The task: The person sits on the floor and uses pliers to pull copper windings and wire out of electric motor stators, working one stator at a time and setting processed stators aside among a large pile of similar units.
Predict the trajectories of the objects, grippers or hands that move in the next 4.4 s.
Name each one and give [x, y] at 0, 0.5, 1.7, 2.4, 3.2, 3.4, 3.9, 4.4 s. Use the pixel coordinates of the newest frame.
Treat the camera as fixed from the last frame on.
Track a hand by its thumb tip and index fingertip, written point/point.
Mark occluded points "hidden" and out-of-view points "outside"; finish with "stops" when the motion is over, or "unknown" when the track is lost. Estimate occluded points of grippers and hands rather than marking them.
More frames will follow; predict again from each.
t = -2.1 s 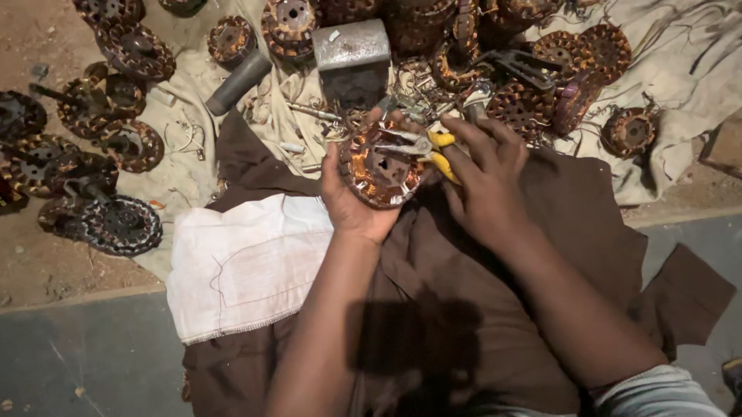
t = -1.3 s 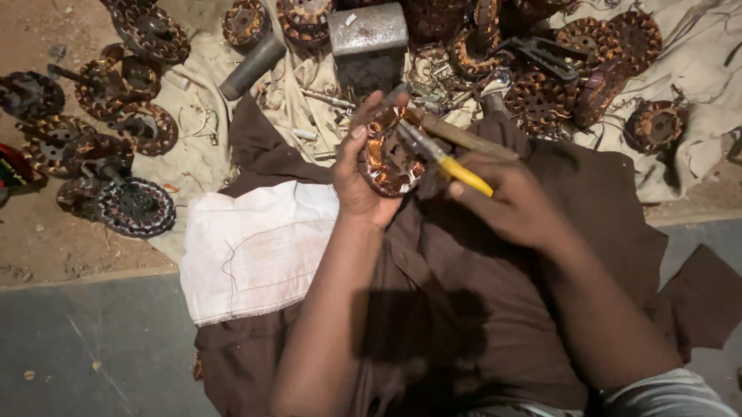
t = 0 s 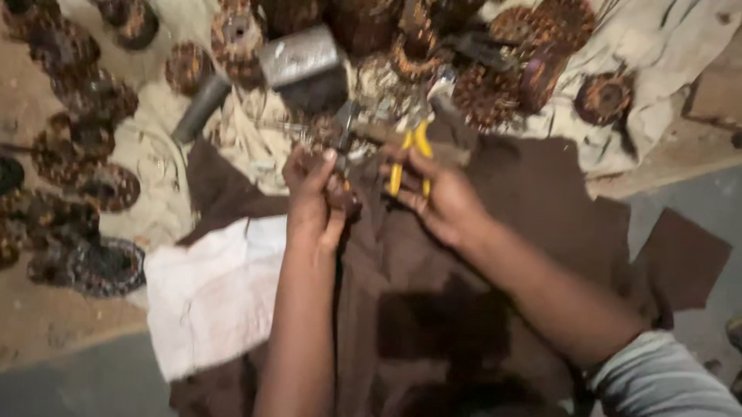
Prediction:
yellow-handled pliers: [412, 156] [424, 159] [406, 148] [403, 152] [388, 157] stops
dark copper-wound stator: [328, 185] [430, 66] hidden hidden [436, 95] [429, 87] [492, 74] [501, 87]
copper-wound stator with white center: [415, 23] [415, 23] [453, 77] [470, 93] [521, 126] stops
left hand: [331, 159]/[304, 149] [457, 59]/[412, 46] [443, 75]/[442, 64] [444, 91]/[466, 65] [454, 117]/[421, 70] [406, 73]/[431, 74] [496, 113]/[479, 47] [410, 54]/[383, 50]
right hand: [419, 153]/[400, 152] [417, 186]/[409, 196] [408, 177]/[389, 178] [404, 181]/[402, 194] [390, 183]/[377, 184] [394, 181]/[373, 183] [398, 185]/[387, 197] [406, 186]/[392, 199]

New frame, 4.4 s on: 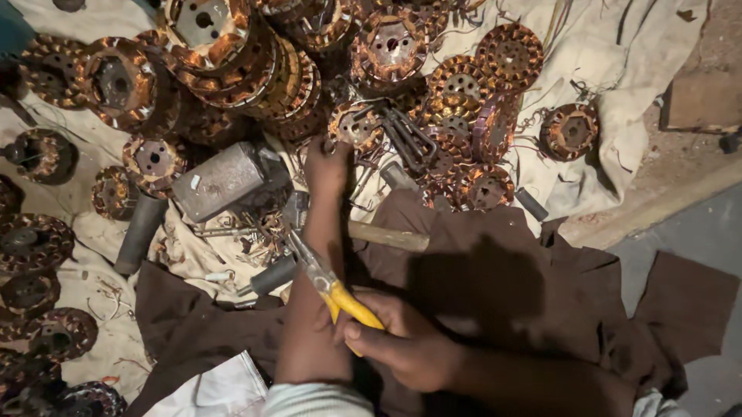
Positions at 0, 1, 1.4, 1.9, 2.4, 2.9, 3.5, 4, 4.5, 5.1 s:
yellow-handled pliers: [330, 290] [400, 246] [358, 252] [319, 268] [303, 263] [311, 251] [316, 256] [336, 254] [295, 284] [314, 263]
copper-wound stator with tan lining: [356, 127] [291, 216] [262, 333] [219, 334] [213, 322] [211, 329] [223, 326] [225, 330] [189, 342] [196, 326]
left hand: [349, 125]/[323, 120] [266, 210]/[253, 201] [183, 349]/[229, 271] [181, 346]/[179, 287] [194, 332]/[181, 260] [197, 339]/[178, 268] [235, 328]/[195, 266] [181, 339]/[193, 269] [128, 390]/[148, 290] [163, 351]/[167, 276]
right hand: [352, 338]/[345, 338] [385, 272]/[374, 237] [368, 282]/[359, 256] [358, 305]/[340, 270] [328, 286]/[313, 261] [343, 277]/[334, 251] [335, 281]/[339, 256] [334, 283]/[351, 286] [319, 311]/[300, 276] [338, 295]/[324, 266]

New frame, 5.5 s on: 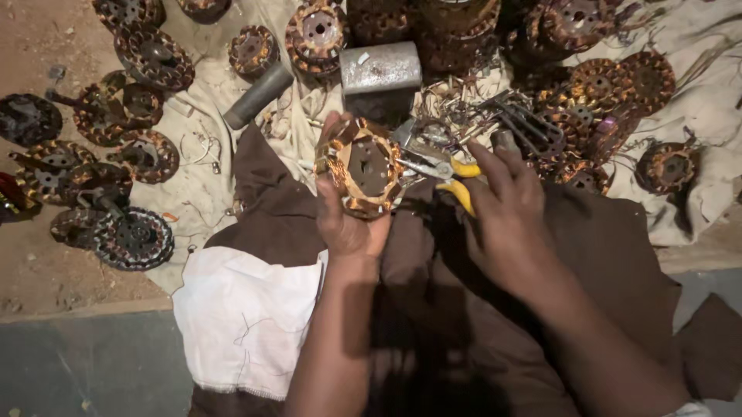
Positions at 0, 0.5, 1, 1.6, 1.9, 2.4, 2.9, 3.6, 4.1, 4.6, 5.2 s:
yellow-handled pliers: [448, 173] [437, 175] [438, 175] [436, 177] [431, 187] [430, 207] [439, 198] [429, 176] [425, 181] [426, 187] [427, 189]
copper-wound stator with tan lining: [362, 167] [377, 177] [367, 176] [369, 176] [369, 176] [368, 175] [372, 179] [363, 169] [371, 169] [371, 167] [346, 170]
left hand: [314, 190]/[327, 119] [371, 188]/[350, 129] [334, 183]/[334, 126] [348, 183]/[335, 129] [334, 187]/[334, 131] [342, 187]/[333, 122] [336, 194]/[342, 133] [371, 182]/[333, 136] [389, 179]/[344, 141] [388, 183]/[351, 143] [293, 177]/[315, 125]
right hand: [467, 213]/[466, 176] [447, 212]/[454, 181] [439, 205]/[443, 180] [428, 198]/[445, 183] [425, 205]/[438, 192] [451, 214]/[430, 234] [442, 216]/[437, 232] [441, 216]/[442, 183] [428, 211]/[440, 187] [422, 217]/[441, 196] [426, 204]/[427, 213]

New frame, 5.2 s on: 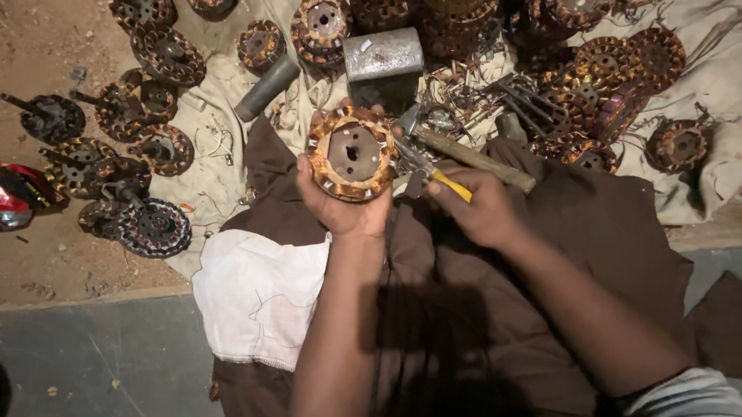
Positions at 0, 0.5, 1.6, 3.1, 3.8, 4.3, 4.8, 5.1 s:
yellow-handled pliers: [432, 173] [432, 167] [438, 163] [437, 201] [440, 145] [432, 162] [434, 156] [424, 158]
copper-wound stator with tan lining: [351, 153] [346, 154] [366, 152] [367, 167] [367, 158] [368, 157] [346, 153] [348, 154]
left hand: [301, 161]/[320, 111] [293, 165]/[315, 113] [321, 154]/[334, 108] [309, 170]/[344, 124] [319, 156]/[332, 116] [347, 155]/[335, 118] [296, 158]/[308, 117] [312, 158]/[309, 120]
right hand: [431, 187]/[432, 197] [433, 196]/[435, 185] [431, 180]/[438, 168] [435, 202]/[443, 202] [457, 181]/[454, 152] [431, 187]/[443, 174] [439, 187]/[440, 158] [427, 191]/[437, 164]

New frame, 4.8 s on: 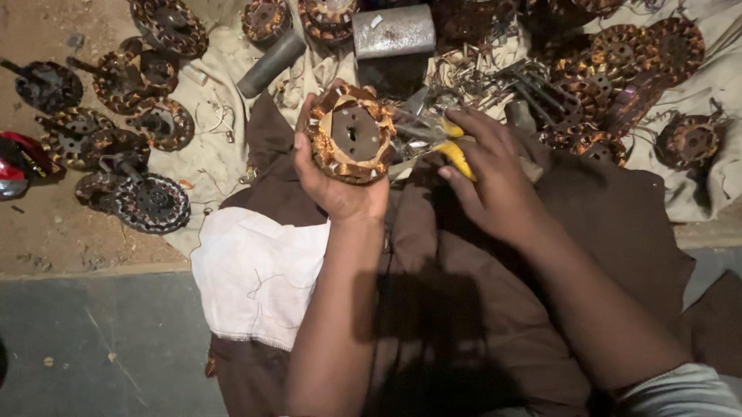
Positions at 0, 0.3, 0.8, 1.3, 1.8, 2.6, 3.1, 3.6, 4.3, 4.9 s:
yellow-handled pliers: [442, 140] [431, 142] [441, 157] [504, 107] [449, 112] [454, 114] [450, 128] [464, 131] [446, 123] [447, 130]
copper-wound stator with tan lining: [351, 133] [354, 134] [362, 139] [386, 136] [388, 129] [389, 129] [391, 132] [399, 135] [383, 130] [387, 131]
left hand: [300, 135]/[314, 94] [317, 136]/[314, 96] [305, 141]/[339, 95] [339, 138]/[369, 102] [347, 127]/[362, 85] [357, 121]/[366, 86] [376, 120]/[372, 85] [361, 125]/[384, 82] [360, 119]/[360, 86] [368, 120]/[362, 88]
right hand: [445, 173]/[447, 142] [432, 176]/[444, 148] [431, 174]/[428, 183] [486, 121]/[486, 104] [463, 152]/[467, 120] [459, 145]/[469, 116] [446, 150]/[464, 135] [457, 137]/[449, 154] [456, 163]/[460, 131] [448, 157]/[460, 132]

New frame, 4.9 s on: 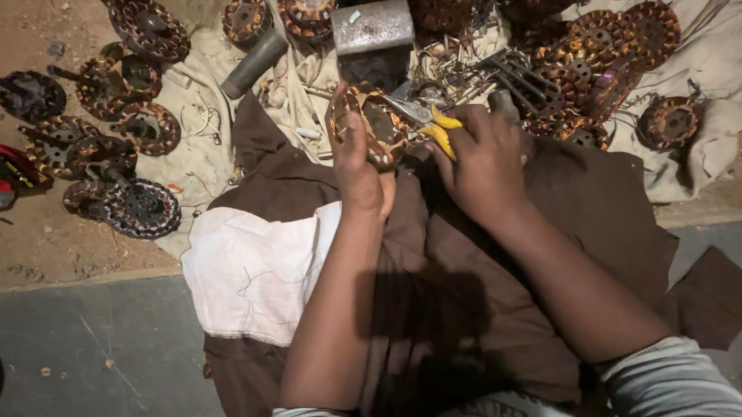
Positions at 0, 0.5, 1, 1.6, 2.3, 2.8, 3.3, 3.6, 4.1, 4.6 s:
yellow-handled pliers: [430, 122] [428, 128] [429, 114] [429, 124] [437, 184] [432, 124] [432, 119] [431, 126] [438, 117] [427, 150]
left hand: [350, 115]/[343, 84] [337, 121]/[347, 79] [327, 124]/[343, 79] [364, 120]/[353, 80] [330, 129]/[375, 80] [335, 121]/[342, 79] [342, 120]/[344, 83] [359, 124]/[344, 88] [343, 127]/[358, 85] [325, 133]/[347, 75]
right hand: [432, 149]/[443, 123] [427, 142]/[433, 165] [436, 152]/[437, 122] [425, 154]/[445, 130] [466, 171]/[427, 177] [447, 164]/[446, 128] [451, 159]/[449, 124] [431, 154]/[448, 133] [436, 143]/[436, 140] [459, 149]/[430, 185]

